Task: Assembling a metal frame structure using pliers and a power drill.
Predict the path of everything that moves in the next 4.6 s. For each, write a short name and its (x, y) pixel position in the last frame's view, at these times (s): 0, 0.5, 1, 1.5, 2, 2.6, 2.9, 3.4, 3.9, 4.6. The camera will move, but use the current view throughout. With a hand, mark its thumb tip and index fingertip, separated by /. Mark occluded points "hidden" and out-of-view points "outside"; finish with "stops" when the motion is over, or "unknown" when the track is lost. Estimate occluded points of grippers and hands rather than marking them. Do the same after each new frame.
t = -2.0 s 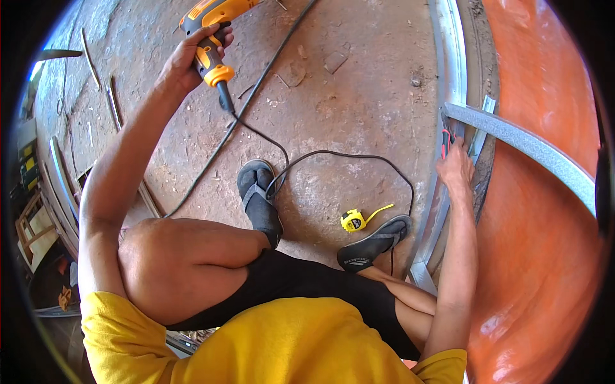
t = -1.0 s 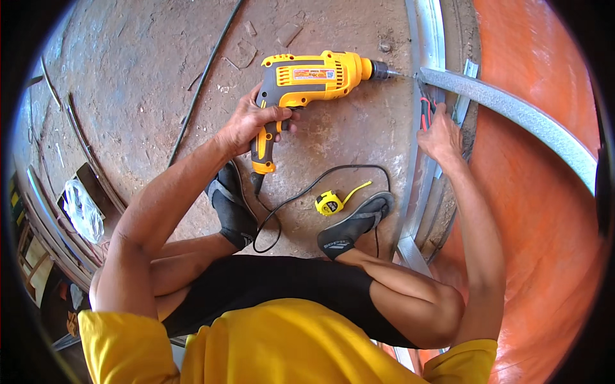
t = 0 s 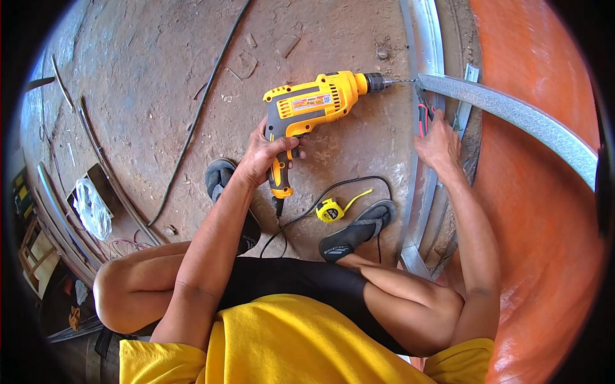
left hand: (298, 141)/(295, 120) (289, 127)/(292, 110) (295, 127)/(292, 113) (292, 135)/(295, 118) (294, 135)/(296, 122) stops

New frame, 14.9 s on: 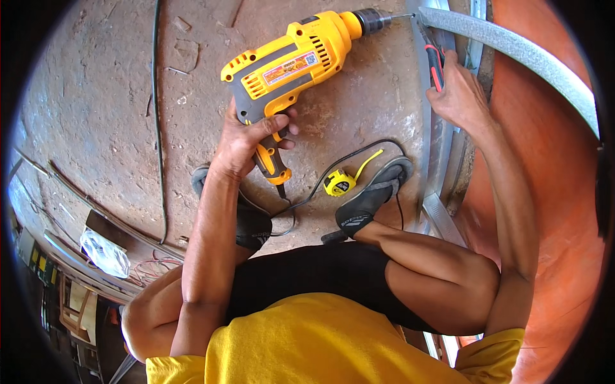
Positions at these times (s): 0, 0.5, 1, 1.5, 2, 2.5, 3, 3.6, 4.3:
yellow corded power drill: (288, 71) (288, 68) (293, 68) (285, 58) (276, 49) (269, 49) (243, 57) (177, 55) (188, 53)
red and black pliers: (434, 57) (436, 56) (438, 57) (432, 56) (435, 48) (429, 41) (425, 36) (446, 95) (383, 97)
left hand: (289, 118)/(278, 92) (287, 114)/(280, 92) (287, 112)/(278, 90) (277, 107)/(271, 86) (241, 87)/(246, 82) (235, 92)/(237, 86) (207, 104)/(215, 96) (148, 99)/(161, 92) (158, 89)/(111, 85)
right hand: (440, 86)/(453, 69) (439, 86)/(452, 69) (440, 87)/(453, 69) (435, 84)/(448, 62) (414, 82)/(427, 53) (401, 76)/(414, 47) (396, 73)/(411, 45) (432, 80)/(438, 77) (384, 97)/(384, 85)

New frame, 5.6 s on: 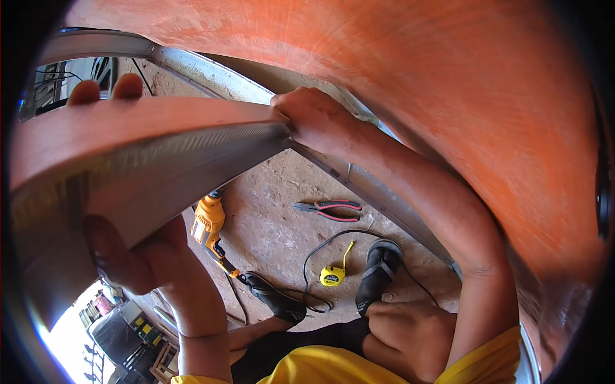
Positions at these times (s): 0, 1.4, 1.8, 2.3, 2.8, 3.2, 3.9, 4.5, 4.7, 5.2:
left hand: (76, 223)/(69, 107) (232, 367)/(225, 347) (232, 369)/(232, 354) (232, 365)/(232, 349) (231, 365)/(232, 345) (230, 365)/(226, 350) (227, 362)/(222, 341) (277, 324)/(266, 298) (307, 329)/(293, 297) unknown
right hand: (281, 122)/(281, 121) (318, 99)/(317, 75) (336, 130)/(340, 99) (324, 132)/(330, 111) unknown

